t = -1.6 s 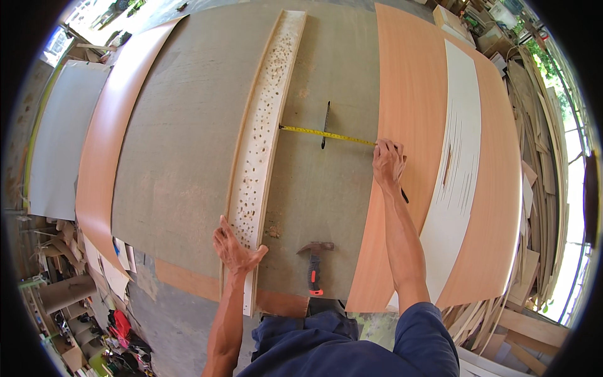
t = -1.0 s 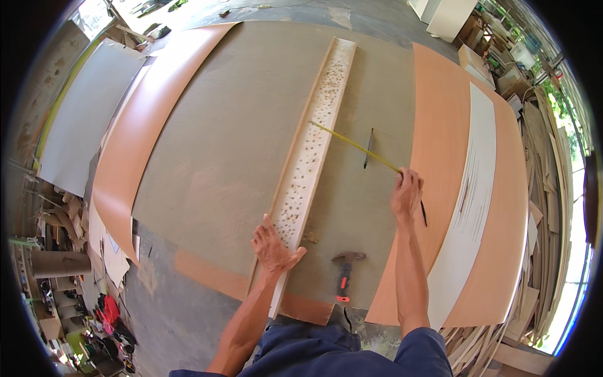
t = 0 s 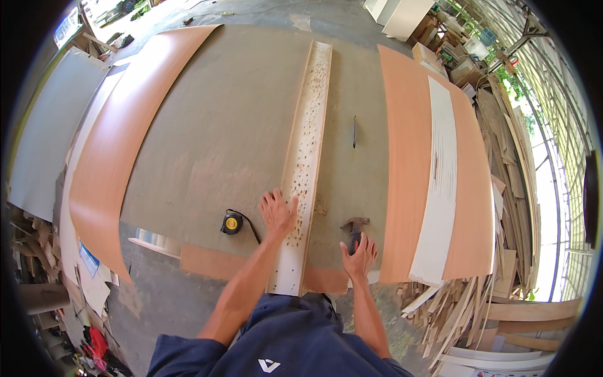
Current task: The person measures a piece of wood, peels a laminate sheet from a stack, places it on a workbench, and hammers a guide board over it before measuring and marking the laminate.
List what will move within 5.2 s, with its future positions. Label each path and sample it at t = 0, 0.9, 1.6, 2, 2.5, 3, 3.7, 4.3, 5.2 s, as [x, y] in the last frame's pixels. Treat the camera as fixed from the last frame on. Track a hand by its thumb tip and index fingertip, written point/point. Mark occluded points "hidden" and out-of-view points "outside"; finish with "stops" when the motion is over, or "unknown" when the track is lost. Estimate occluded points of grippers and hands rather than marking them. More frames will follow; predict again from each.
claw hammer with black and red handle: [356, 238] [318, 222] [305, 207] [306, 208] [296, 217] [320, 174] [315, 152] [326, 140] [325, 73]
left hand: [298, 202]/[278, 190] [297, 181]/[285, 157] [295, 182]/[283, 157] [296, 183]/[285, 157] [295, 182]/[283, 157] [298, 183]/[277, 168] [304, 184]/[280, 167] [303, 185]/[280, 168] unknown
right hand: [348, 243]/[362, 235] [307, 232]/[316, 218] [299, 219]/[307, 213] [299, 221]/[308, 218] [293, 228]/[305, 226] [316, 185]/[324, 188] [319, 163]/[326, 159] [320, 151]/[327, 153] [316, 84]/[322, 90]

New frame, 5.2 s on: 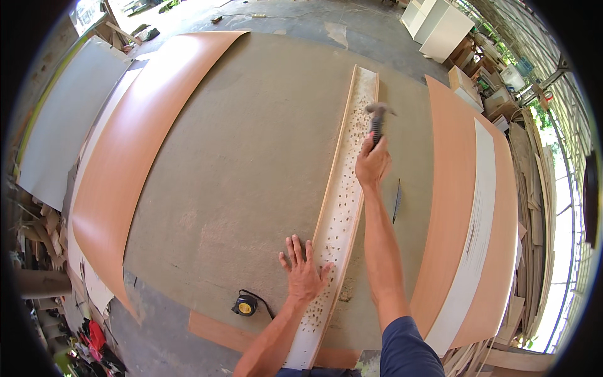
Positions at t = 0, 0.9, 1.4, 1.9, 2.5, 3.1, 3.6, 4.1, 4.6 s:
claw hammer with black and red handle: [377, 127] [369, 134] [353, 140] [260, 234] [267, 241] stops
long white scored guide board: [479, 234] [479, 234] [479, 234] [479, 234] [479, 234] [454, 244] [458, 285] [468, 286] [471, 292]
right hand: [363, 138]/[368, 145] [366, 142]/[374, 146] [346, 145]/[359, 147] [276, 248]/[282, 234] [436, 338]/[448, 339] [408, 340]/[408, 335] [408, 373]/[403, 370] [459, 332]/[459, 330] [462, 319]/[463, 315]

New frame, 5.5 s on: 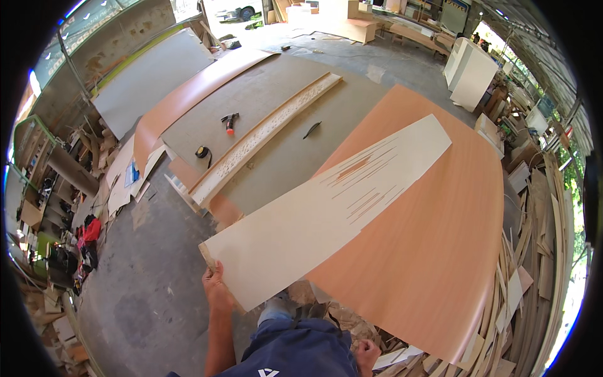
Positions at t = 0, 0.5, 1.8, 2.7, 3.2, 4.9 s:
long white scored guide board: [344, 193] [318, 155] [295, 143] stops
left hand: [218, 261]/[223, 256] [212, 218]/[219, 219] [223, 215]/[230, 215] [224, 216]/[231, 227] [223, 216]/[229, 227] [227, 213]/[230, 224]
right hand: [362, 340]/[362, 342] [285, 229]/[293, 221] [272, 210]/[285, 200] [268, 207]/[279, 207] [268, 207]/[279, 207] [276, 205]/[282, 207]

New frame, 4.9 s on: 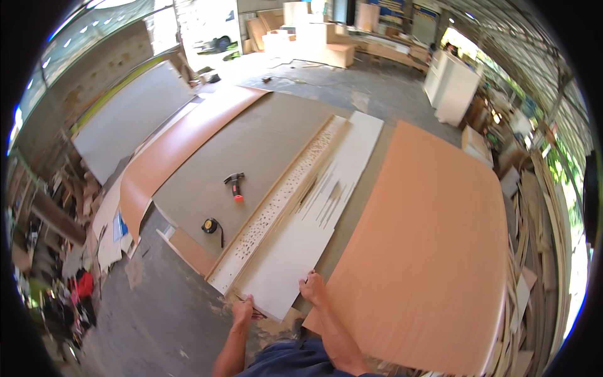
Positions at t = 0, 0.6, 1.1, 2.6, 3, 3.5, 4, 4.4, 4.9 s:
peach wood-grain laminate sheet: [179, 137] [179, 137] [179, 137] [187, 173] [187, 177] [156, 212] [154, 244] [152, 227] [168, 220]
left hand: [250, 293]/[254, 303] [224, 358]/[232, 362] outside [137, 187]/[138, 184] [134, 201]/[136, 199] [118, 256]/[123, 258] [140, 208]/[147, 211] [123, 234]/[130, 233] [110, 209]/[121, 217]
right hand: [302, 278]/[307, 279] [311, 274]/[310, 272] [196, 249]/[195, 251] [167, 220]/[170, 220] [163, 222]/[167, 227] [132, 297]/[138, 314] outside outside [160, 325]/[168, 331]

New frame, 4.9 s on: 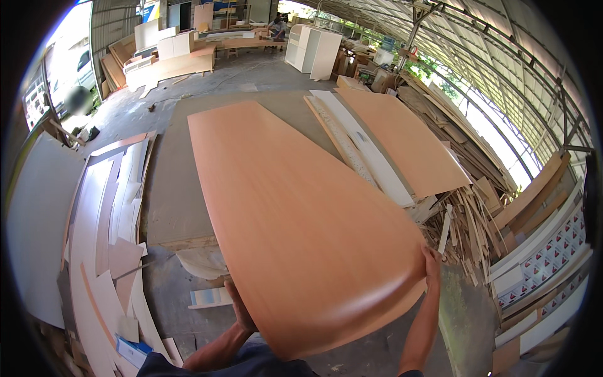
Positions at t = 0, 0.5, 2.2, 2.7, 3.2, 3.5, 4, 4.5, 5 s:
peach wood-grain laminate sheet: [301, 221] [325, 225] [499, 203] [490, 179] [520, 200] [532, 243] [487, 219] [473, 217] [440, 218]
left hand: [227, 285]/[260, 270] [193, 155]/[216, 153] unknown
right hand: [427, 246]/[423, 253] [479, 260]/[473, 265] [529, 281]/[525, 274] [517, 247]/[511, 246] [497, 246]/[493, 246] [496, 261]/[490, 260] [513, 263]/[504, 263] [512, 241]/[508, 243] [495, 238]/[494, 244]

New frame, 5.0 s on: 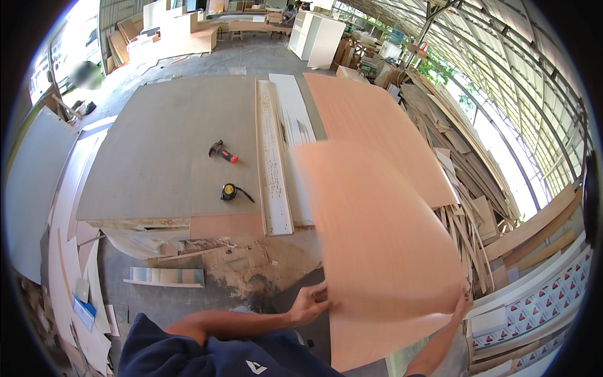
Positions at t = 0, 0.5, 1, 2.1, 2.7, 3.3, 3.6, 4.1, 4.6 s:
peach wood-grain laminate sheet: [382, 245] [355, 251] [349, 247] [337, 221] [333, 215] [334, 209] [334, 201] [331, 189] [333, 186]
left hand: [334, 302]/[338, 282] [309, 295]/[306, 307] [307, 300]/[301, 301] [290, 200]/[285, 166] [281, 191]/[280, 160] [281, 181]/[281, 153] [282, 172]/[282, 156] [293, 197]/[288, 168] [294, 195]/[288, 167]
right hand: [463, 286]/[462, 294] [435, 298]/[436, 305] [424, 294]/[428, 292] [412, 278]/[416, 283] [406, 270]/[411, 275] [404, 265]/[409, 268] [399, 247]/[406, 251] [387, 215]/[397, 220] [396, 255]/[396, 260]

